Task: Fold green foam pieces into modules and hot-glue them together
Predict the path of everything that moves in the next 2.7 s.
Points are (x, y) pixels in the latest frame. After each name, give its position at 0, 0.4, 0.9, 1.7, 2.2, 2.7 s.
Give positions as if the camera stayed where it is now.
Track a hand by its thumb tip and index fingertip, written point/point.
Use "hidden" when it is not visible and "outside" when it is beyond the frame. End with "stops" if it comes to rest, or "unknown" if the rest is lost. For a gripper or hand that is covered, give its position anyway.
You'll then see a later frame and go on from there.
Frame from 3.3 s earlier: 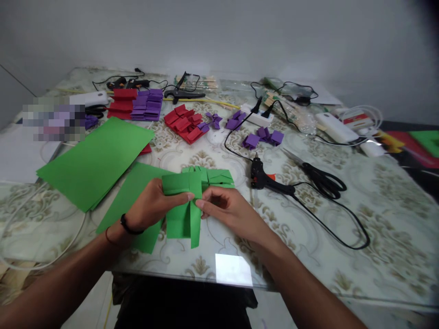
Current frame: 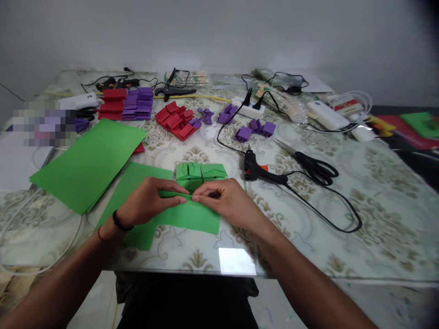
creased green foam piece: (189, 214) (186, 216) (183, 211) (177, 198) (179, 200) (177, 203)
left hand: (187, 199)/(190, 196) (188, 197)/(189, 200) (181, 192)/(180, 194) (172, 181)/(170, 183) (177, 184)/(174, 184) (175, 185)/(175, 187)
right hand: (191, 198)/(191, 202) (188, 197)/(190, 202) (205, 201)/(205, 200) (227, 177)/(229, 188) unknown

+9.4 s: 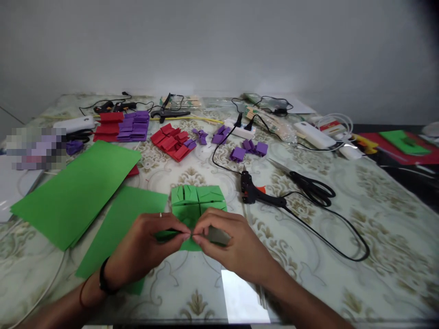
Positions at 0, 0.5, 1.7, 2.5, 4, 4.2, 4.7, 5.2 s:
creased green foam piece: (188, 241) (184, 248) (191, 251) (192, 238) (190, 272) (192, 275) (192, 279) (195, 266)
left hand: (187, 232)/(191, 237) (183, 230)/(184, 235) (184, 240)/(186, 243) (181, 220)/(168, 230) (190, 236)/(164, 241) (191, 238)/(167, 246) (193, 247)/(172, 252) (189, 232)/(179, 235)
right hand: (194, 235)/(195, 240) (208, 237)/(208, 242) (199, 244)/(200, 247) (198, 224)/(205, 225) (181, 236)/(193, 235) (182, 236)/(194, 237) (185, 234)/(192, 242) (185, 235)/(193, 236)

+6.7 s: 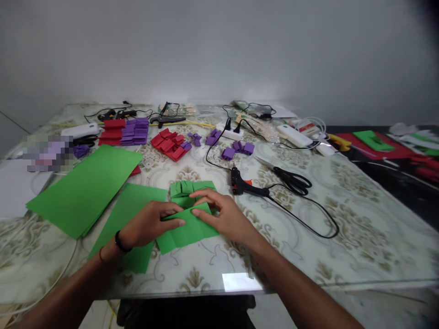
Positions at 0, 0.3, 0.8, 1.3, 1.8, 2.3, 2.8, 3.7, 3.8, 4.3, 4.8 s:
creased green foam piece: (187, 228) (180, 205) (185, 219) (186, 204) (186, 203) (188, 207) (189, 212) (181, 217) (181, 227) (186, 234) (187, 240)
left hand: (186, 221)/(185, 221) (177, 198)/(171, 201) (185, 214)/(182, 188) (174, 198)/(161, 198) unknown
right hand: (193, 210)/(189, 197) (203, 205)/(200, 175) (201, 210)/(189, 211) (198, 209)/(194, 185) (200, 202)/(201, 197) (202, 203)/(198, 200) (206, 202)/(198, 199) (181, 238)/(187, 216) (183, 229)/(187, 218) (185, 213)/(197, 216) (184, 215)/(198, 223)

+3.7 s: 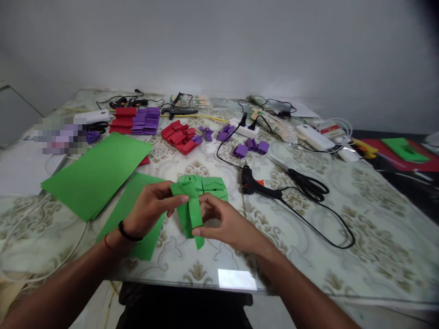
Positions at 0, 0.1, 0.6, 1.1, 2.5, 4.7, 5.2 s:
creased green foam piece: (190, 210) (189, 219) (194, 227) (194, 233) (195, 234) (194, 236) (190, 216)
left hand: (190, 199)/(181, 203) (194, 204)/(187, 209) (199, 210)/(191, 222) (199, 211)/(194, 219) (200, 214)/(195, 220) (200, 213)/(195, 219) (191, 198)/(178, 210)
right hand: (189, 230)/(195, 210) (192, 222)/(195, 211) (195, 207)/(206, 211) (193, 208)/(207, 217) (192, 208)/(206, 216) (195, 206)/(207, 217) (188, 216)/(206, 227)

